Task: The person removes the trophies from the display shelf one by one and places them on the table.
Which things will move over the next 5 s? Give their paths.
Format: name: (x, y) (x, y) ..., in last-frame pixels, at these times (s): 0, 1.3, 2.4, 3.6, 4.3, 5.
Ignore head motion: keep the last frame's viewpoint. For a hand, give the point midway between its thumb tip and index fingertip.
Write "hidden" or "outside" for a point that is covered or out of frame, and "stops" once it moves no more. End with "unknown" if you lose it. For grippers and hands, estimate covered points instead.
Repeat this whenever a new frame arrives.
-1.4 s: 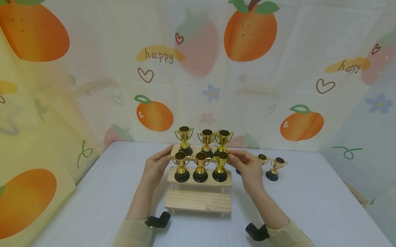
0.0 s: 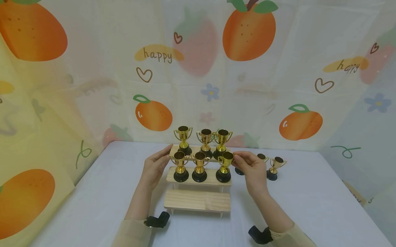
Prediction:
small gold trophy: (225, 167) (243, 167) (244, 170) (242, 174) stops
right hand: (230, 154) (250, 156) (250, 160) (247, 163) stops

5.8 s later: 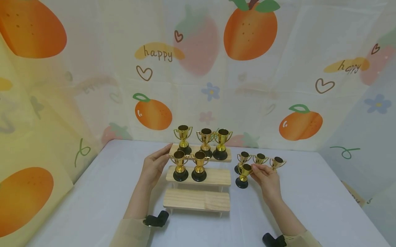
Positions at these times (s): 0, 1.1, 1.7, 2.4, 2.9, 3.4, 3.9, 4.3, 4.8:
right hand: (249, 166) (253, 156) (231, 157) (210, 158) (204, 158) (203, 157) (203, 157) (205, 157) (209, 157)

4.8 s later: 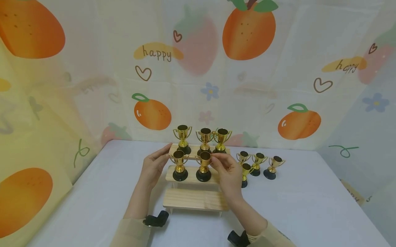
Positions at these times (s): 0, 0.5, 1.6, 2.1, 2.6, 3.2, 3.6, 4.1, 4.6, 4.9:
small rose-gold trophy: (204, 167) (210, 168) (228, 169) (236, 170) (245, 172) (256, 175) (259, 176) (263, 176) stops
right hand: (208, 157) (214, 157) (235, 159) (243, 161) (253, 163) (262, 166) (266, 167) stops

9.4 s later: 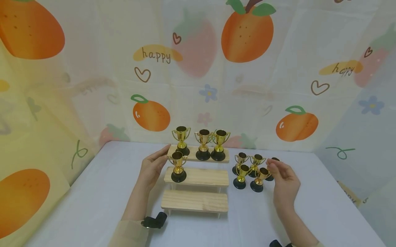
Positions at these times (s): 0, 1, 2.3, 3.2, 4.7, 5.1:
small rose-gold trophy: (178, 167) (178, 167) (178, 167) (180, 167) (204, 169) (212, 170)
right hand: (266, 161) (217, 166) (181, 155) (181, 155) (208, 158) (217, 159)

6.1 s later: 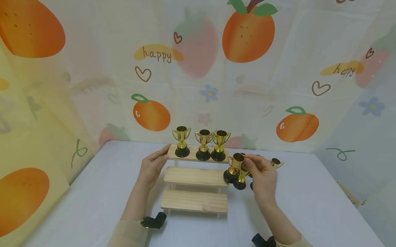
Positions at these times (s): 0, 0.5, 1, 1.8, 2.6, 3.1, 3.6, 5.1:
small rose-gold trophy: (235, 168) (250, 166) (264, 169) (283, 177) (283, 178) (280, 181) stops
right hand: (241, 157) (258, 156) (271, 160) (290, 168) (289, 170) (285, 172) stops

